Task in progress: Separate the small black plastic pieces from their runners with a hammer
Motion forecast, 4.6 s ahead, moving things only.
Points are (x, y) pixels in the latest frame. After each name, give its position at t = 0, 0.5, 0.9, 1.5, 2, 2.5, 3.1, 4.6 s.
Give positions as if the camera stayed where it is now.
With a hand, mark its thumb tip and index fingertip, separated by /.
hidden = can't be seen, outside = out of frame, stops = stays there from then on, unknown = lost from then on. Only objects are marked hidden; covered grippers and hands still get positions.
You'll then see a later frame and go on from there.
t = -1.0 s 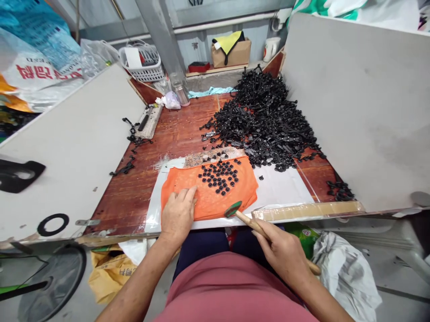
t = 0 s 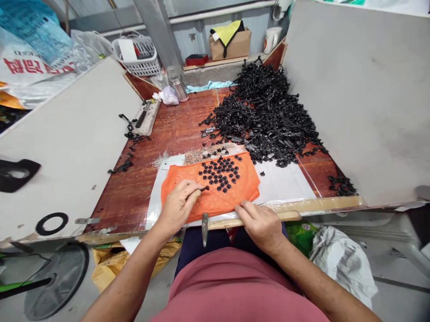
wooden-handled hammer with green head: (241, 223) (242, 227) (242, 227) (242, 227) (260, 197) (260, 200) (255, 200) (234, 205)
black plastic runner: (200, 190) hidden hidden hidden hidden hidden hidden (214, 203)
left hand: (197, 191)/(203, 191) (211, 188)/(213, 188) (212, 188)/(213, 188) (213, 190)/(213, 188) (213, 191)/(213, 189) (213, 191)/(212, 191) (213, 192)/(212, 193) (212, 206)/(213, 187)
right hand: (244, 213)/(235, 209) (244, 214)/(237, 210) (245, 214)/(237, 210) (246, 214)/(236, 211) (265, 207)/(255, 198) (261, 206)/(253, 193) (252, 202)/(242, 184) (226, 217)/(224, 210)

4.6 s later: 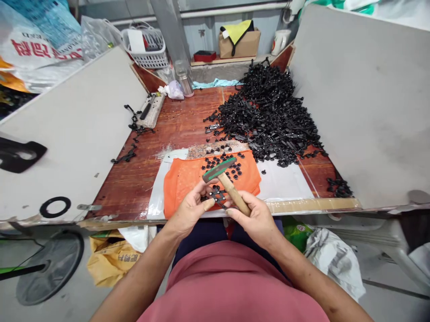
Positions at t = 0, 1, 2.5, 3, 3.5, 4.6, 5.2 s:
wooden-handled hammer with green head: (236, 199) (267, 217) (260, 199) (258, 194) (315, 144) (262, 154) (275, 179)
black plastic runner: hidden hidden hidden hidden hidden (236, 154) (199, 179)
left hand: (215, 198)/(215, 181) (218, 182)/(220, 185) (217, 185)/(220, 184) (216, 185)/(216, 185) (192, 155)/(192, 145) (226, 146)/(228, 137) (199, 164)/(199, 169)
right hand: (228, 209)/(226, 203) (268, 219)/(261, 207) (259, 199)/(251, 184) (258, 202)/(254, 184) (311, 149)/(305, 144) (248, 159)/(250, 163) (267, 182)/(264, 181)

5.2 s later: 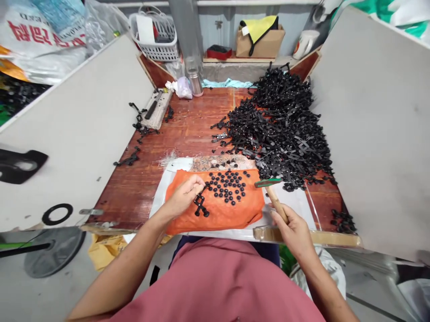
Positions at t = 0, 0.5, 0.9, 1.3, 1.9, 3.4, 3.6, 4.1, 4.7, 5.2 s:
wooden-handled hammer with green head: (279, 208) (278, 210) (278, 212) (277, 212) (276, 213) (240, 198) (230, 195) (240, 193) (254, 204) (267, 210)
black plastic runner: (202, 200) (203, 205) (203, 205) (201, 201) (199, 201) (201, 202) (210, 209) (217, 200) (193, 191) (200, 193)
left hand: (203, 185)/(202, 189) (204, 189)/(202, 192) (204, 190)/(202, 192) (202, 188)/(202, 197) (201, 190)/(199, 200) (203, 192)/(202, 197) (211, 203)/(211, 195) (199, 196)/(199, 190) (191, 186)/(193, 196) (200, 183)/(197, 193)
right hand: (271, 211)/(267, 206) (269, 212)/(267, 207) (268, 213)/(266, 207) (268, 214)/(265, 207) (270, 213)/(266, 208) (235, 199)/(228, 182) (223, 202)/(219, 190) (226, 199)/(228, 201) (241, 208)/(240, 205) (259, 213)/(256, 208)

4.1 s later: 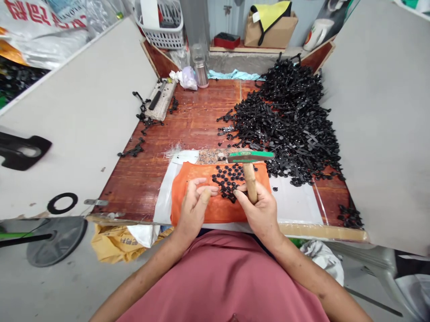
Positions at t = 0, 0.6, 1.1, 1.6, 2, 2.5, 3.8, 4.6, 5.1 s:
wooden-handled hammer with green head: (251, 185) (265, 197) (276, 204) (258, 197) (258, 193) (257, 192) (246, 190) (236, 180) (222, 190)
black plastic runner: (227, 192) (201, 183) (207, 186) (207, 185) (208, 185) (208, 185) (207, 186) (203, 184) (213, 192)
left hand: (209, 188)/(208, 182) (200, 178)/(202, 188) (208, 176)/(204, 186) (209, 176)/(204, 186) (210, 175)/(206, 186) (209, 176)/(205, 186) (207, 178)/(203, 188) (213, 169)/(212, 172) (207, 170)/(208, 170)
right hand: (238, 191)/(238, 194) (252, 201)/(250, 198) (268, 207)/(264, 202) (258, 198)/(251, 183) (255, 192)/(248, 177) (253, 193)/(246, 178) (239, 188)/(231, 172) (232, 186)/(229, 185) (215, 202)/(216, 195)

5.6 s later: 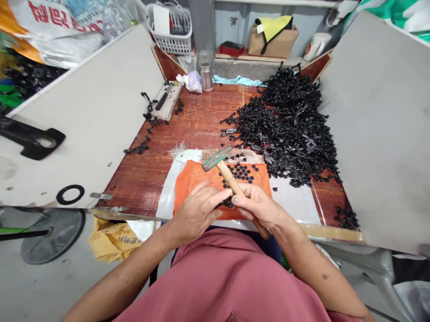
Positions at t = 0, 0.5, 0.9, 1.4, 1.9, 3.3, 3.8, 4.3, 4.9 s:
wooden-handled hammer with green head: (237, 190) (267, 189) (269, 191) (265, 192) (267, 196) (252, 187) (269, 184) (326, 142) (322, 152)
black plastic runner: (228, 200) (204, 172) (206, 173) (204, 181) (212, 180) (213, 181) (197, 163) hidden hidden
left hand: (217, 210)/(227, 193) (208, 164)/(213, 163) (214, 158)/(218, 161) (207, 166)/(207, 169) (212, 162)/(212, 168) (212, 163)/(211, 165) (202, 154)/(200, 157) unknown
right hand: (230, 198)/(231, 201) (259, 189)/(254, 183) (262, 195)/(257, 187) (259, 196)/(254, 192) (260, 199)/(259, 202) (244, 187)/(238, 172) (267, 188)/(262, 183) (321, 147)/(319, 145) (307, 152)/(304, 153)

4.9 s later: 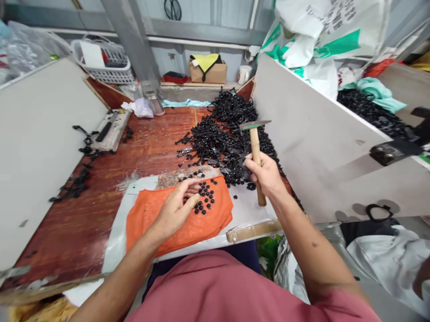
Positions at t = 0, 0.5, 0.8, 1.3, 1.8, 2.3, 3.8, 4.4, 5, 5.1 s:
wooden-handled hammer with green head: (257, 157) (227, 201) (237, 208) (236, 208) (235, 209) (229, 214) (219, 204) (228, 213) stops
black plastic runner: (248, 174) (163, 203) (173, 211) (165, 215) (178, 219) (176, 215) (170, 208) (175, 202) stops
left hand: (199, 195)/(201, 184) (162, 207)/(168, 209) (168, 208)/(175, 204) (165, 211)/(162, 216) (178, 211)/(175, 222) (176, 209)/(177, 219) (169, 213)/(173, 200) (176, 205)/(176, 208) stops
right hand: (245, 160)/(246, 160) (214, 203)/(214, 198) (228, 211)/(228, 207) (227, 212)/(227, 208) (226, 213)/(226, 210) (226, 213)/(222, 217) (219, 210)/(213, 194) (229, 216)/(224, 202) (226, 217)/(220, 202) (225, 216)/(219, 202)

